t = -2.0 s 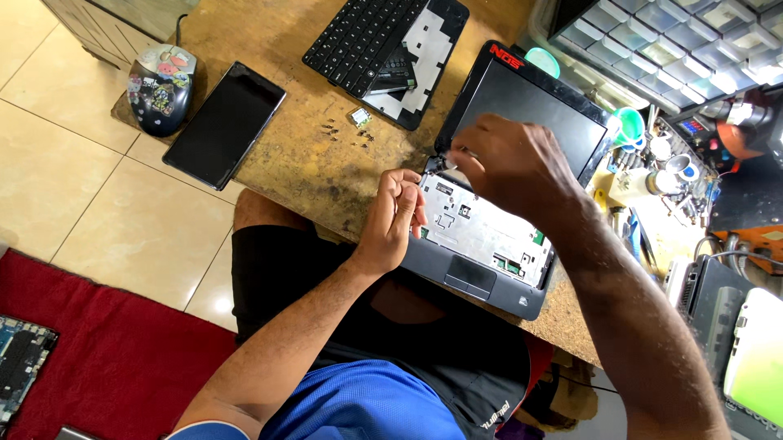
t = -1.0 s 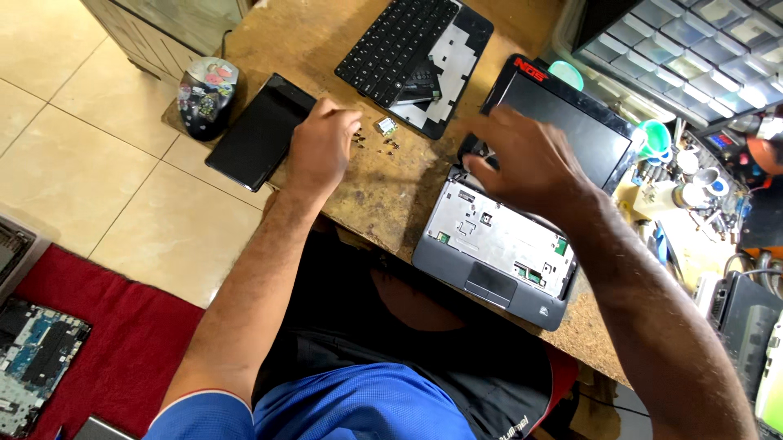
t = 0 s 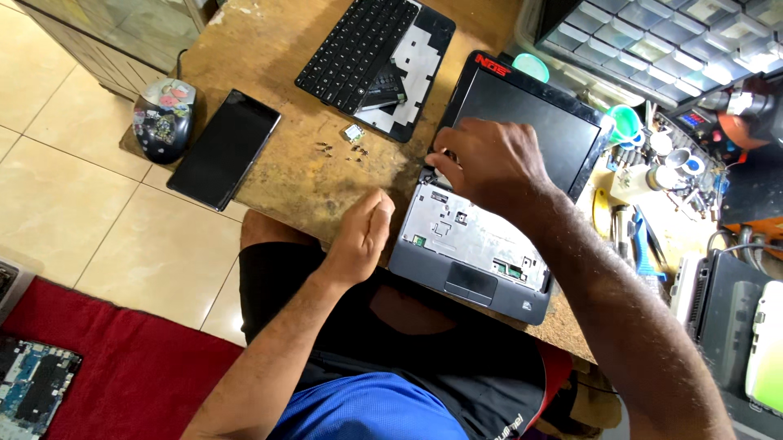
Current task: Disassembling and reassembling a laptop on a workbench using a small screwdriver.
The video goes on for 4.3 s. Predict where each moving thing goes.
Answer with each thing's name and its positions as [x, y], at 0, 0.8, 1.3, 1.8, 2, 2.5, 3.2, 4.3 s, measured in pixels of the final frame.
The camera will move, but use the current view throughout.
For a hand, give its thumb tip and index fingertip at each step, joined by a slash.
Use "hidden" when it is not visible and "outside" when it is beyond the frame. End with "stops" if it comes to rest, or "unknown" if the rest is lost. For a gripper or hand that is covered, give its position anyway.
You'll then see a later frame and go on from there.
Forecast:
small precision screwdriver: [443, 158] [451, 171] [483, 228] [471, 221] [468, 225] [442, 236] [413, 238] [416, 235]
left hand: [379, 202]/[388, 224] [415, 214]/[413, 233] [426, 226]/[421, 222] [421, 218]/[417, 218] [424, 222]/[419, 221] [399, 193]/[415, 196] [397, 194]/[414, 198] [392, 193]/[413, 200]
right hand: [435, 160]/[444, 155] [450, 177]/[455, 169] [491, 228]/[493, 220] [479, 225]/[481, 215] [477, 228]/[482, 219] [445, 236]/[444, 230] [419, 243]/[427, 238] [424, 237]/[429, 232]

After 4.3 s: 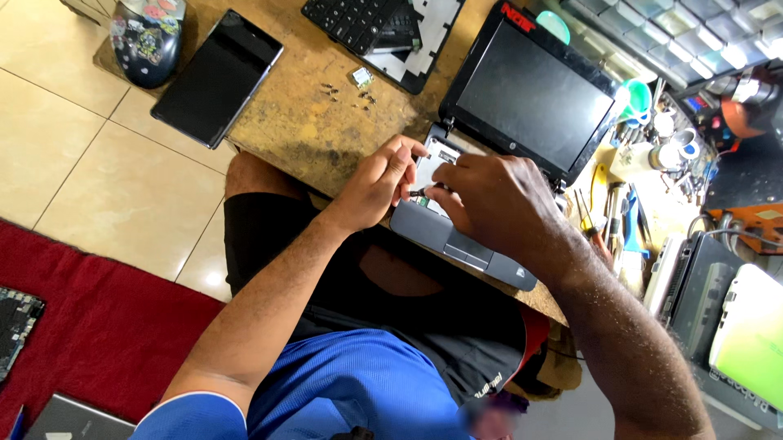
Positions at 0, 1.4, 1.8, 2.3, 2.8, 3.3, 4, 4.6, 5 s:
small precision screwdriver: [428, 191] [425, 188] [423, 192] [431, 193] [431, 191] [505, 167] [501, 171] [504, 166] [480, 165]
left hand: [405, 144]/[424, 155] [334, 56]/[334, 66] [430, 141]/[428, 152] [430, 158]/[442, 153] [436, 149]/[435, 153] [451, 162]/[445, 166] [452, 170]/[445, 170] [442, 178]/[451, 146] [438, 176]/[451, 145]
right hand: [437, 192]/[442, 188] [426, 179]/[414, 164] [431, 188]/[430, 175] [431, 194]/[423, 161] [434, 194]/[437, 180] [507, 166]/[514, 163] [512, 168]/[514, 162] [511, 165]/[510, 163] [491, 168]/[490, 164]

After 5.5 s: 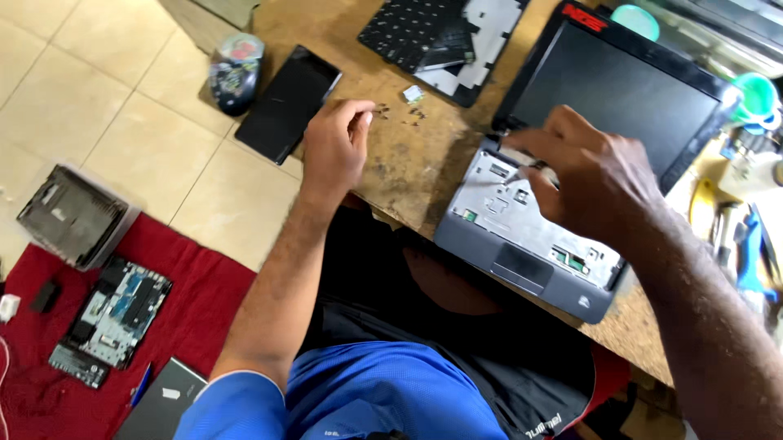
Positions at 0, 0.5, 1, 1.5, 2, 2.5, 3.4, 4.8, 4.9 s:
small precision screwdriver: [524, 171] [525, 179] [527, 175] [513, 182] [520, 175] [516, 179] [566, 198] [558, 176] [560, 174]
left hand: [365, 114]/[373, 105] [378, 106]/[377, 109] [489, 176]/[482, 182] [477, 168]/[475, 193] [466, 163]/[471, 186] [482, 173]/[480, 184] [500, 191]/[498, 189] [480, 175]/[487, 156] [454, 156]/[460, 148]
right hand: [529, 173]/[508, 142] [529, 169]/[531, 165] [531, 199]/[527, 164] [520, 175]/[525, 162] [529, 174]/[504, 134] [514, 176]/[522, 162] [577, 206]/[579, 193] [553, 164]/[566, 159] [556, 175]/[555, 145]

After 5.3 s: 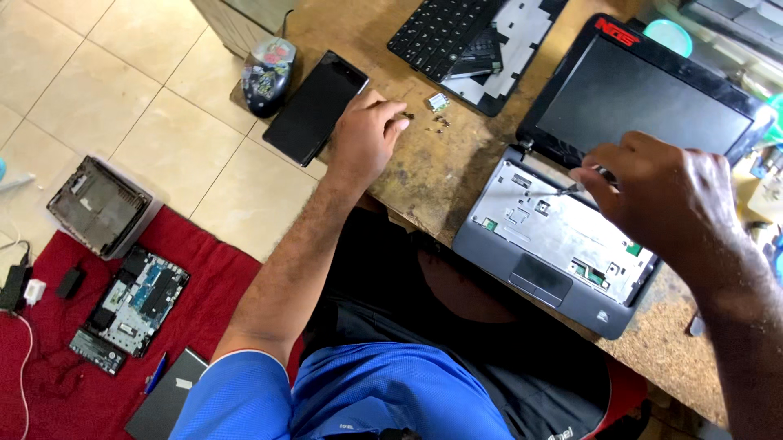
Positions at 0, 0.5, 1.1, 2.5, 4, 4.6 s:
small precision screwdriver: [584, 183] [580, 191] [576, 193] [578, 195] [650, 223] [660, 275]
left hand: [404, 122]/[405, 106] [464, 133]/[456, 145] [548, 200]/[539, 207] [549, 204]/[548, 202] [555, 205]/[550, 212] [567, 244]/[565, 238]
right hand: [575, 173]/[597, 170] [592, 172]/[580, 158] [587, 182]/[589, 175] [585, 184]/[592, 151] [645, 228]/[654, 219] [668, 276]/[675, 273]

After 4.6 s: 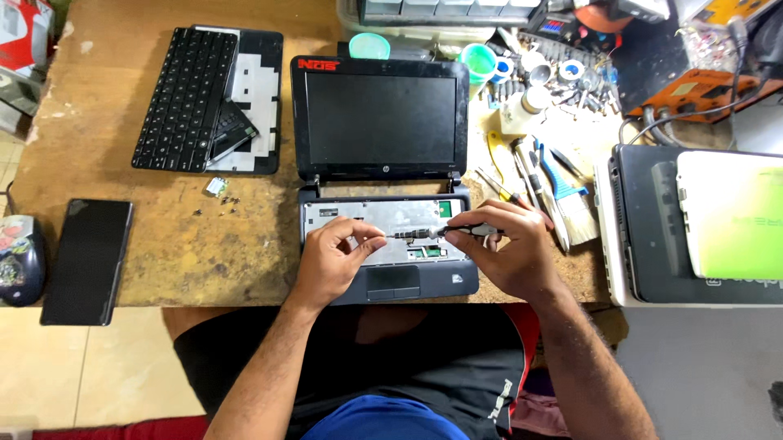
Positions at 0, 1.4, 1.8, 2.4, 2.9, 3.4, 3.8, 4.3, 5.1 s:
small precision screwdriver: [440, 232] [473, 195] [465, 195] [447, 192] stops
left hand: [385, 241]/[381, 237] [403, 253]/[389, 216] [403, 251]/[394, 224] [400, 248]/[394, 225] stops
right hand: [446, 229]/[448, 225] [475, 197]/[474, 193] [469, 198]/[470, 191] [445, 186]/[442, 182] [456, 189]/[435, 186] [448, 179]/[442, 172] [447, 187]/[456, 192] [447, 185]/[452, 187] [445, 180]/[429, 168]

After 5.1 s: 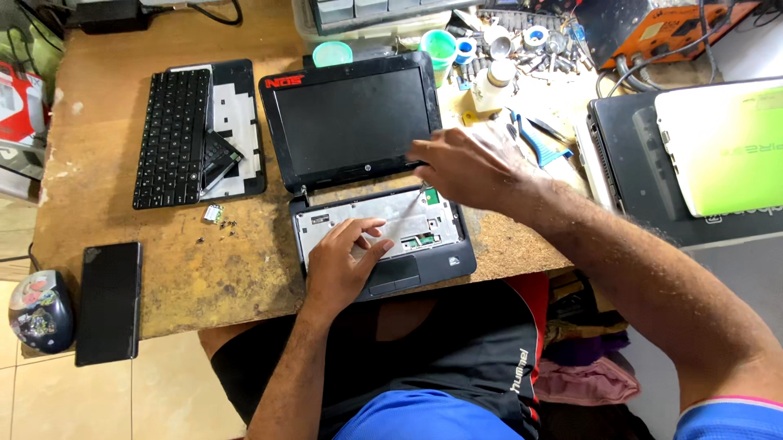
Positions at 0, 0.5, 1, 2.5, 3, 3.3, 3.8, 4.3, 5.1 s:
left hand: [391, 240]/[383, 223] [255, 218]/[258, 214] [204, 235]/[199, 233] [184, 225]/[190, 246] [180, 283]/[186, 282] [281, 227]/[300, 240] [401, 189]/[407, 214] [414, 198]/[410, 208] [416, 196]/[415, 211]
right hand: [420, 167]/[404, 158] [422, 181]/[391, 152] [429, 172]/[401, 146] [434, 174]/[415, 148] [444, 174]/[412, 156] [425, 177]/[402, 158] [428, 171]/[418, 167] [426, 176]/[411, 157] [430, 183]/[412, 161]

